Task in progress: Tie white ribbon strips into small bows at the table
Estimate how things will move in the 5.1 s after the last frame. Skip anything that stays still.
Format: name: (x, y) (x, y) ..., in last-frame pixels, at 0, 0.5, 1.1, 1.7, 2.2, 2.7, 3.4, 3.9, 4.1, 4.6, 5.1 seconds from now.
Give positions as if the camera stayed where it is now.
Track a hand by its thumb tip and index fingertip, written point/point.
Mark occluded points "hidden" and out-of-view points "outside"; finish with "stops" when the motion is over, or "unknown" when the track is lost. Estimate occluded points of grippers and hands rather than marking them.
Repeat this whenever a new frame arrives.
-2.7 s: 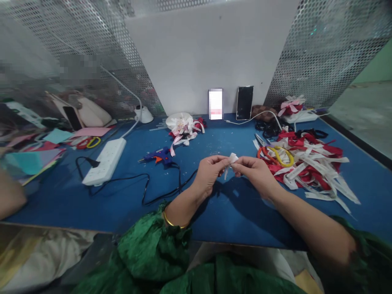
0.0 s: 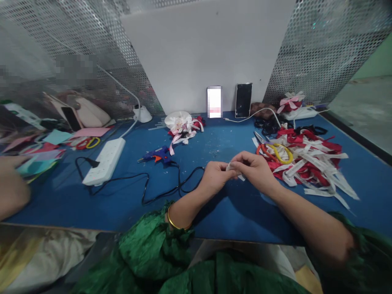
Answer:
small white ribbon bow: (232, 168) (235, 168) (238, 166) (229, 159) (235, 162) (236, 165) (232, 158) (232, 161) (232, 163) (233, 156) (234, 162)
left hand: (241, 171)/(238, 178) (238, 166)/(238, 174) (239, 163)/(238, 170) (231, 157)/(231, 161) (237, 162)/(236, 170) (240, 166)/(237, 174) (233, 158)/(233, 163) (233, 158)/(232, 165) (231, 155)/(234, 158) (231, 157)/(229, 159) (237, 162)/(235, 166)
right hand: (232, 163)/(232, 167) (233, 160)/(232, 164) (236, 157)/(240, 163) (236, 157)/(237, 163) (238, 156)/(238, 163) (235, 158)/(235, 164) (236, 158)/(236, 160) (234, 162)/(235, 164) (234, 160)/(235, 165) (242, 150)/(240, 154) (235, 157)/(236, 160)

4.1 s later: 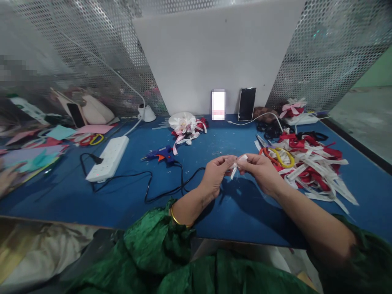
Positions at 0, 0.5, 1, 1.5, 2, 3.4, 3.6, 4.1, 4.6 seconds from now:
left hand: (236, 157)/(237, 160) (235, 159)/(233, 161) (240, 164)/(238, 168) (238, 161)/(236, 166) (237, 162)/(237, 165) (240, 163)/(233, 169) (239, 163)/(232, 168) stops
right hand: (238, 162)/(239, 167) (246, 153)/(244, 157) (239, 159)/(240, 162) (241, 158)/(242, 161) (231, 169)/(232, 172) (234, 164)/(238, 170) (237, 161)/(240, 171) (233, 168)/(238, 179) (236, 163)/(241, 174)

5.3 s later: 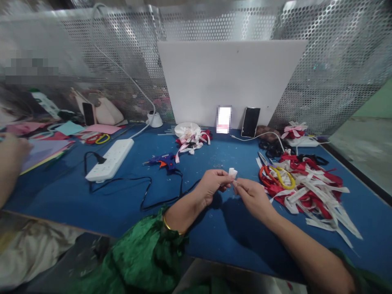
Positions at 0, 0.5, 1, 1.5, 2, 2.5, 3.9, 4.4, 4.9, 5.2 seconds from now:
right hand: (235, 184)/(240, 196) (240, 176)/(239, 178) (244, 175)/(242, 180) (240, 176)/(239, 181) (240, 176)/(239, 179) (237, 177)/(238, 180) (236, 181)/(237, 185) (247, 171)/(245, 175) (243, 174)/(243, 177) (245, 171)/(242, 176)

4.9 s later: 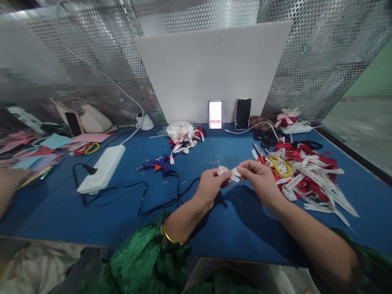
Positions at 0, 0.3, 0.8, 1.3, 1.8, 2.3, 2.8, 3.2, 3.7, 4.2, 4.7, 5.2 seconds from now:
right hand: (238, 168)/(238, 171) (239, 165)/(237, 170) (230, 176)/(235, 184) (227, 180)/(225, 178) (228, 183)/(226, 180) (232, 178)/(239, 187) (231, 175)/(234, 184) (230, 174)/(233, 187) (230, 178)/(234, 189) (239, 167)/(237, 174) (240, 167)/(241, 174) (234, 173)/(232, 173)

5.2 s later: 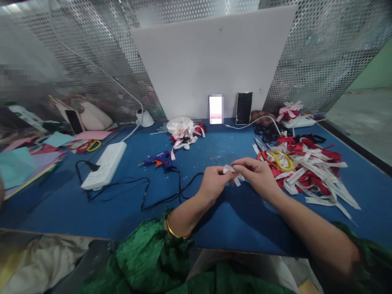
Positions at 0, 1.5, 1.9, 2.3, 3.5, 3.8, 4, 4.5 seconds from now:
left hand: (239, 172)/(236, 180) (234, 164)/(232, 170) (232, 161)/(232, 168) (234, 164)/(232, 168) (224, 155)/(228, 164) (229, 160)/(228, 166) (225, 156)/(229, 166) (233, 162)/(231, 170)
right hand: (235, 167)/(233, 168) (237, 164)/(237, 169) (234, 168)/(236, 171) (232, 171)/(235, 176) (235, 168)/(236, 172) stops

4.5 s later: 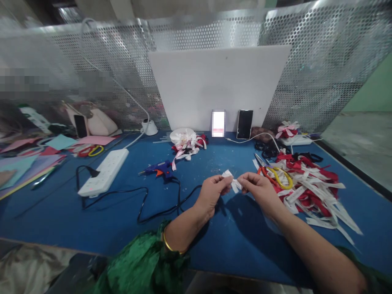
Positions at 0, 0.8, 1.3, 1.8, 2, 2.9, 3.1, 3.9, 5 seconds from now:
small white ribbon bow: (232, 181) (231, 181) (234, 175) (228, 174) (234, 180) (233, 184) (233, 185) hidden hidden
left hand: (235, 177)/(232, 184) (235, 181)/(232, 186) (229, 174)/(227, 177) (233, 179)/(232, 183) (237, 182)/(235, 186) (238, 182)/(236, 185) (240, 184)/(239, 187) (235, 180)/(230, 186) outside/(280, 286)
right hand: (238, 179)/(238, 185) (241, 176)/(240, 184) (243, 175)/(243, 181) (234, 191)/(230, 187) (242, 177)/(240, 174) (235, 183)/(239, 191) (236, 181)/(237, 187) (245, 172)/(243, 172) (233, 190)/(231, 190)

